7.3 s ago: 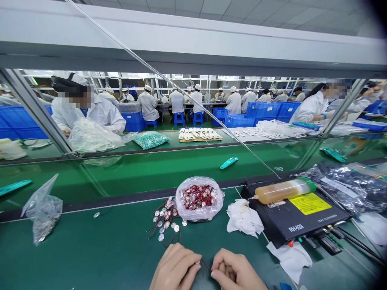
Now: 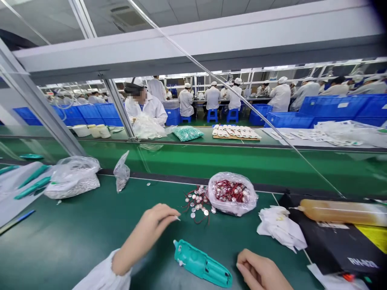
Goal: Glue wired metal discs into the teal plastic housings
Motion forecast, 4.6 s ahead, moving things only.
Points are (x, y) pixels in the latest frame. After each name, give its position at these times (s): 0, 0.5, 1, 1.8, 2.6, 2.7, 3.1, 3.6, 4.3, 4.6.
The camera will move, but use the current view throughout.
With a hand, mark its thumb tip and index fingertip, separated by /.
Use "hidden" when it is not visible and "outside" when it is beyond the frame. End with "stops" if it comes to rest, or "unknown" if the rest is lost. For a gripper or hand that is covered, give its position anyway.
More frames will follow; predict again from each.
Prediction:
teal plastic housing: (203, 264) (203, 264) (205, 256) (235, 239) (239, 230) (239, 229) (245, 226) (245, 228) (247, 224) (246, 229)
small white plastic button: (178, 218) (228, 244) (233, 244) (241, 251) (249, 247) (249, 247) (254, 257) (258, 269) (256, 257) (249, 247)
left hand: (172, 217)/(176, 219) (226, 244)/(225, 242) (184, 244)/(194, 225) (222, 222)/(216, 229) (221, 223)/(224, 221) (221, 224)/(225, 222) (221, 231)/(225, 216) (219, 237)/(225, 217) (222, 235)/(226, 222) (222, 230)/(230, 222)
right hand: (238, 262)/(242, 276) (230, 246)/(230, 251) (233, 241)/(237, 255) (241, 250)/(248, 263) (250, 244)/(254, 261) (251, 245)/(255, 261) (258, 260)/(259, 268) (260, 276)/(259, 279) (264, 263)/(262, 266) (250, 246)/(255, 261)

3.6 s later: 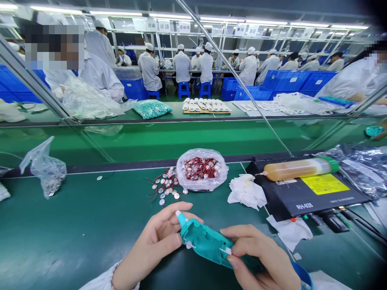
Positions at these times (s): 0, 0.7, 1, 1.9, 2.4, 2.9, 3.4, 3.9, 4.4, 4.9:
small white plastic button: (227, 251) (226, 243) (219, 228) (219, 229) (222, 238) (223, 244) (223, 242) (223, 237) stops
left hand: (183, 237)/(191, 207) (186, 234)/(193, 212) (187, 226)/(198, 209) (189, 243)/(198, 209) (185, 259)/(196, 215) (181, 264)/(195, 221) (182, 266)/(197, 223) (187, 261)/(200, 219) stops
right hand: (230, 256)/(229, 262) (234, 245)/(232, 252) (219, 228)/(225, 240) (220, 229)/(224, 241) (228, 239)/(229, 248) (230, 246)/(229, 254) (227, 245)/(229, 250) (227, 241)/(228, 249) stops

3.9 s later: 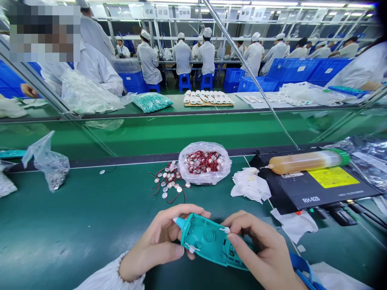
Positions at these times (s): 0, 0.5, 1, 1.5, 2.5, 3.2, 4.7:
teal plastic housing: (214, 242) (214, 242) (214, 242) (213, 244) (215, 236) (223, 252) (219, 244)
small white plastic button: (226, 230) (225, 229) (226, 230) (225, 232) (222, 230) (218, 228) (214, 229)
left hand: (190, 253)/(203, 212) (193, 253)/(205, 210) (190, 252)/(204, 211) (189, 254)/(205, 217) (195, 237)/(207, 210) (206, 238)/(216, 221) (211, 239)/(222, 224)
right hand: (230, 233)/(232, 241) (231, 231)/(233, 240) (231, 231)/(233, 239) (230, 235)/(231, 243) (232, 229)/(229, 237) (225, 228)/(225, 237) (223, 235)/(220, 241)

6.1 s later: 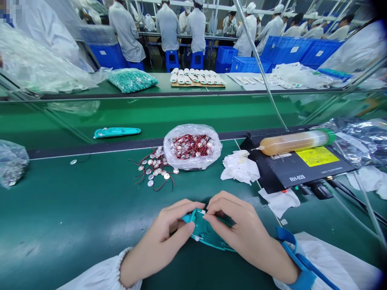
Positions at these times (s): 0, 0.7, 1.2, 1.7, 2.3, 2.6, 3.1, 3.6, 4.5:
small white plastic button: (203, 212) (199, 216) (200, 215) (199, 217) (198, 216) (198, 217) stops
left hand: (198, 221)/(211, 209) (197, 216)/(205, 218) (195, 214)/(203, 216) (197, 217)/(208, 217) (197, 220)/(204, 218) (198, 219)/(207, 217) (199, 221)/(209, 219) (199, 222)/(209, 215) (195, 222)/(206, 221)
right hand: (210, 213)/(209, 223) (204, 215)/(202, 224) (203, 215)/(204, 224) (202, 219)/(204, 223) (203, 217)/(201, 221) (204, 220)/(202, 221) (205, 223)/(209, 229) (206, 219)/(207, 228) (203, 222)/(202, 225)

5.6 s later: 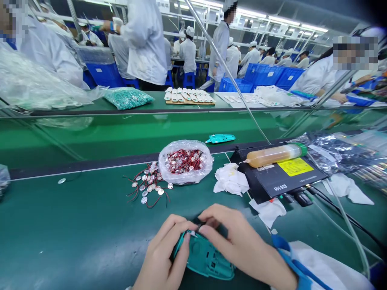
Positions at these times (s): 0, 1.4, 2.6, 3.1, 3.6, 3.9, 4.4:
teal plastic housing: (204, 257) (192, 252) (192, 261) (192, 263) (195, 265) (199, 257) (200, 252)
teal plastic housing: (221, 139) (219, 153) (213, 209) stops
small white plastic button: (192, 234) (181, 226) (187, 233) (190, 239) (192, 239) (193, 234) (195, 231)
left hand: (189, 235)/(200, 232) (177, 225)/(188, 225) (183, 233)/(192, 231) (188, 241)/(200, 237) (187, 241)/(195, 231) (193, 240)/(199, 230) (192, 242)/(201, 227)
right hand: (205, 225)/(202, 226) (213, 163)/(201, 142) (195, 241)/(189, 241) (197, 241)/(194, 244) (196, 241)/(192, 247) (198, 236)/(196, 242) (200, 232)/(200, 242)

